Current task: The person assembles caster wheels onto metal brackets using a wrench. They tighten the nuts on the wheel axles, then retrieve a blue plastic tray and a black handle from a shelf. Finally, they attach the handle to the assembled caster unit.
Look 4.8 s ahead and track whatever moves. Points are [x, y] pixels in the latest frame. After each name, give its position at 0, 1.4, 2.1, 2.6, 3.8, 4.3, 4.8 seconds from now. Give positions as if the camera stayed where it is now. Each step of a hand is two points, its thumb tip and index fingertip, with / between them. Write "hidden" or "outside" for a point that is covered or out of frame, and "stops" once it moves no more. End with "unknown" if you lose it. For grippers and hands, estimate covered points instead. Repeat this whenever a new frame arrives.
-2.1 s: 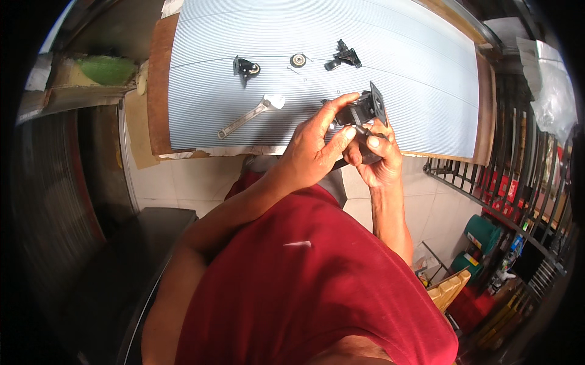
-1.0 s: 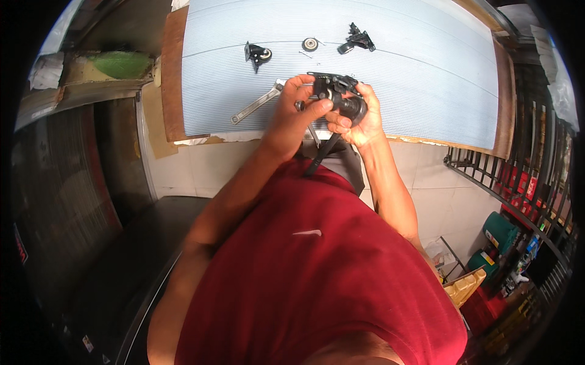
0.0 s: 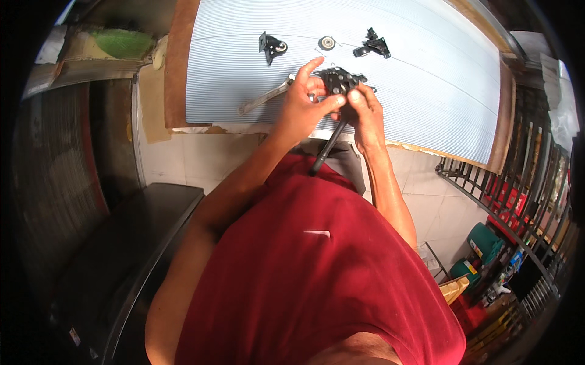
black swivel caster with mounting plate: [335, 81] [328, 91] [342, 77] [394, 115] [394, 150] [393, 145] [376, 110]
black ratchet socket wrench: [335, 135] [342, 138] [361, 133] hidden [357, 173] [364, 168] [370, 163]
small steel ring spanner: hidden [322, 131] [320, 107] [318, 85] [360, 122] hidden hidden
left hand: [342, 99]/[322, 62] [338, 112]/[342, 79] [346, 97]/[337, 56] [366, 118]/[395, 74] [364, 128]/[373, 110] [374, 144]/[389, 123] [365, 127]/[364, 99]
right hand: [352, 90]/[348, 87] [381, 105]/[359, 96] [377, 91]/[359, 85] [414, 129]/[383, 96] [414, 165]/[380, 127] [411, 159]/[380, 120] [397, 125]/[375, 109]

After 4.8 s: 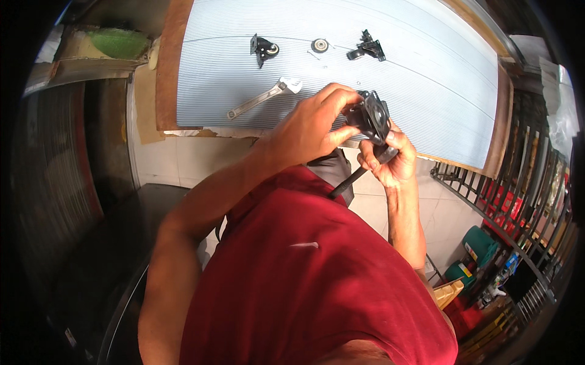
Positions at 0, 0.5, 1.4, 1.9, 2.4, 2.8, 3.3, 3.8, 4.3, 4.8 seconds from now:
black swivel caster with mounting plate: [369, 115] [331, 100] [334, 93] [340, 97] [353, 82] [358, 76] [358, 79] [358, 89] [364, 83] [368, 79]
black ratchet socket wrench: [362, 170] [352, 160] [348, 156] [343, 155] [346, 145] [363, 136] [379, 117] [373, 126] [363, 146] [359, 146]
small steel ring spanner: hidden hidden [324, 115] [325, 116] [332, 96] [334, 90] [334, 91] hidden hidden hidden
left hand: [357, 133]/[356, 104] [338, 113]/[335, 107] [345, 109]/[336, 94] [349, 116]/[335, 98] [358, 100]/[343, 86] [354, 93]/[344, 84] [363, 99]/[346, 87] [359, 98]/[348, 86] [363, 98]/[350, 88] [368, 93]/[355, 82]
right hand: [391, 131]/[368, 114] [347, 122]/[353, 112] [366, 117]/[364, 115] [370, 112]/[362, 116] [372, 101]/[369, 107] [367, 101]/[377, 102] [358, 110]/[381, 99] [354, 119]/[376, 105] [368, 109]/[376, 93] [373, 106]/[386, 85]

